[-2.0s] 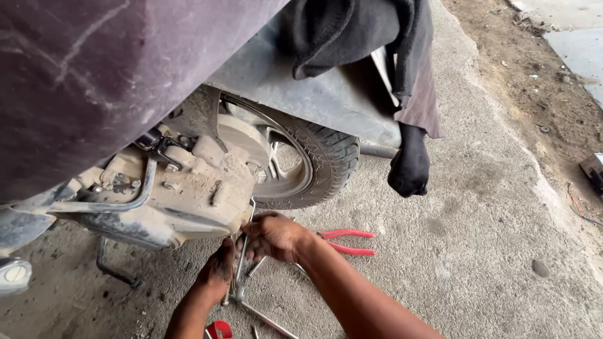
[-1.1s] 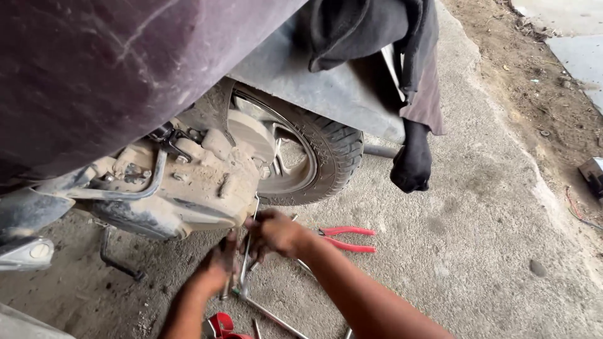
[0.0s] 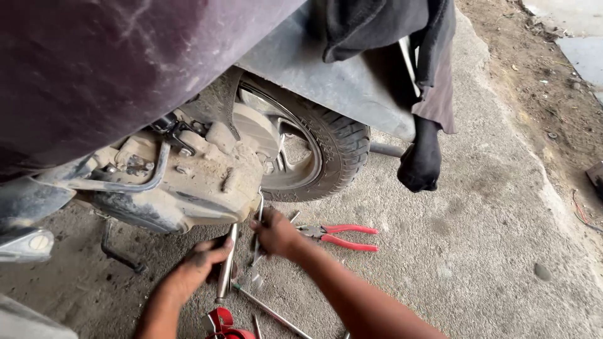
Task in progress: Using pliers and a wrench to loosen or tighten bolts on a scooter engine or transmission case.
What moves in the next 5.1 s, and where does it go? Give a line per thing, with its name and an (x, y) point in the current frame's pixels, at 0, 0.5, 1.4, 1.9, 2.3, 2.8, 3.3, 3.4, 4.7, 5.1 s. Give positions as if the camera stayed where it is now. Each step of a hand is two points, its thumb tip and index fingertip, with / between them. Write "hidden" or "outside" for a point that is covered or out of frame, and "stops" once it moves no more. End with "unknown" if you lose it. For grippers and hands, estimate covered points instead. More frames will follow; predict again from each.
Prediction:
silver offset ring wrench: (258, 237) (243, 240) (237, 234) (254, 234) (259, 229) (238, 242) (240, 240) (235, 240) (263, 230) (246, 233)
left hand: (231, 242)/(229, 246) (231, 247)/(232, 243) (235, 249)/(238, 236) (232, 243)/(230, 237) stops
right hand: (254, 218)/(254, 224) (250, 208)/(245, 223) (251, 205)/(243, 215) (253, 203)/(247, 212) (252, 217)/(252, 220) (245, 210)/(241, 221) (241, 211)/(240, 221) (242, 212)/(239, 219) (253, 215)/(253, 221) (256, 210)/(244, 221)

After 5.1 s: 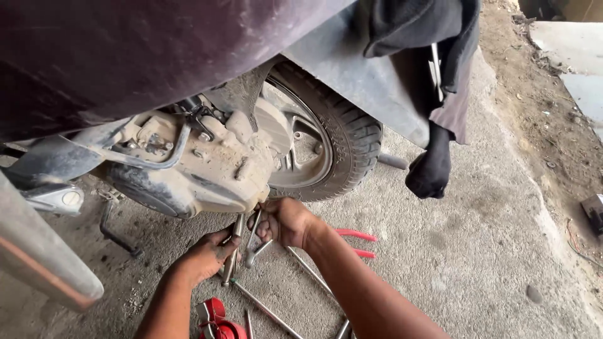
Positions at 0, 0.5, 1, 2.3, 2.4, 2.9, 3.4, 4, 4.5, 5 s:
left hand: (240, 240)/(237, 227) (238, 240)/(234, 229) (235, 238)/(224, 229) (241, 236)/(240, 228) (242, 236)/(241, 227) (238, 239)/(233, 227) (238, 241)/(229, 229) (237, 240)/(229, 227) (236, 241)/(225, 230) (238, 239)/(235, 225)
right hand: (267, 204)/(254, 213) (259, 206)/(253, 218) (255, 208)/(254, 222) (265, 201)/(258, 208) (263, 200)/(258, 208) (262, 198)/(254, 212) (257, 208)/(257, 218) (259, 210)/(260, 218) (254, 207)/(256, 217) (262, 201)/(252, 209)

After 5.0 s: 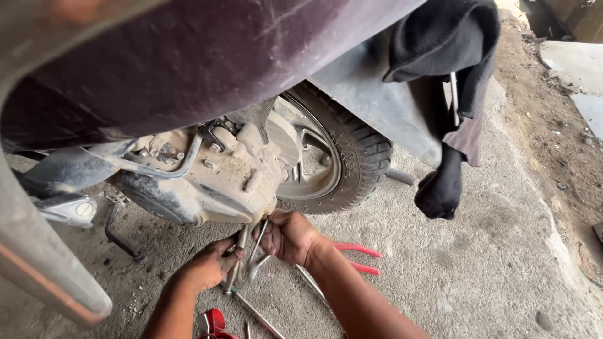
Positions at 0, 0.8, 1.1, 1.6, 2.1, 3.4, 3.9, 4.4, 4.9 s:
silver offset ring wrench: (259, 238) (273, 238) (258, 242) (268, 245) (272, 237) (261, 240) (265, 244) (266, 242) (269, 239)
right hand: (271, 213)/(260, 221) (271, 217)/(272, 227) (271, 213)/(264, 227) (267, 217)/(266, 232) (269, 214)/(271, 225) (269, 213)/(261, 223) (269, 218)/(267, 228) stops

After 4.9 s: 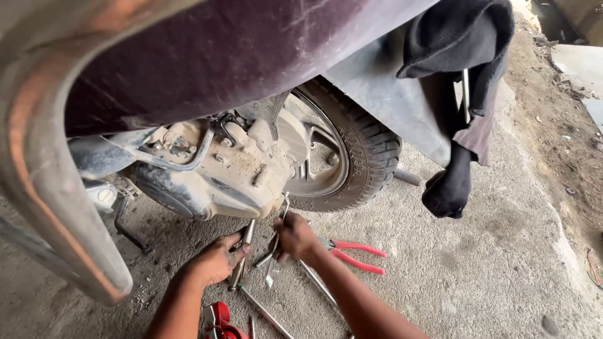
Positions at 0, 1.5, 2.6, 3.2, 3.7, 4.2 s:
silver offset ring wrench: (277, 240) (295, 223) (274, 230) (270, 232) (275, 244) (275, 224)
left hand: (249, 248)/(242, 234) (253, 247)/(244, 234) (256, 247)/(254, 229) (253, 251)/(252, 234) (257, 244)/(249, 263) (237, 229)/(219, 218)
right hand: (275, 217)/(274, 227) (294, 210)/(288, 222) (285, 206)/(276, 209) (281, 212)/(275, 217) (276, 220)/(281, 220) (284, 208)/(276, 206)

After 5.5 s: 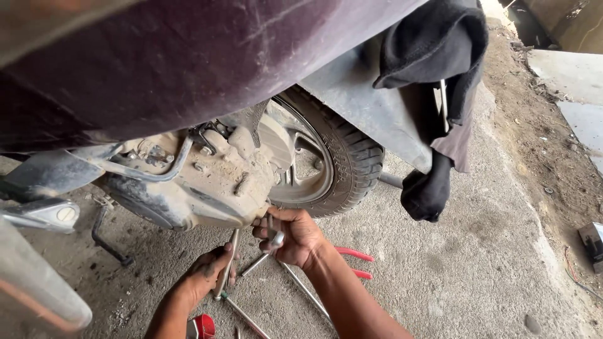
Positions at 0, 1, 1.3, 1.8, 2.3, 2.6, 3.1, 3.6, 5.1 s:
silver offset ring wrench: (271, 227) (251, 247) (255, 245) (259, 246) (254, 252) (265, 279) (262, 291) (259, 302) (259, 302)
steel locking pliers: (227, 265) (231, 261) (228, 262) (234, 260) (228, 263) (224, 266) (227, 265) (231, 265) (239, 257)
left hand: (230, 245)/(237, 263) (237, 245)/(241, 253) (238, 243)/(241, 259) (236, 234)/(235, 252) (229, 252)/(229, 242) (229, 239)/(228, 271) (237, 240)/(228, 258) (251, 260)/(231, 270) (251, 253)/(240, 269)
right hand: (267, 207)/(258, 212) (257, 226)/(255, 232) (255, 221)/(252, 227) (251, 246)/(255, 234) (248, 242)/(247, 252) (259, 278)/(261, 283) (217, 299)/(213, 315) (208, 308)/(207, 319) (219, 298)/(217, 311)

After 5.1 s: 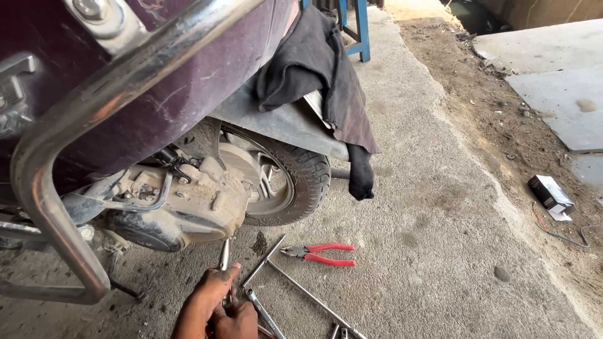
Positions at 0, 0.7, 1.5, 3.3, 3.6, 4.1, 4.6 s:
steel locking pliers: (225, 270) (226, 266) (235, 243) (286, 272) (300, 268) (308, 276) (314, 276)
left hand: (236, 265)/(230, 282) (227, 262)/(228, 277) (214, 203)/(229, 201) (214, 209)/(218, 206) (217, 207)/(214, 204) (218, 221)/(216, 215) (270, 245)/(275, 264)
right hand: (211, 305)/(212, 317) (220, 272)/(209, 280) (233, 267)/(241, 255) (279, 306)/(273, 300) (286, 302)/(286, 299) (285, 307)/(284, 303) (299, 300)/(301, 296)

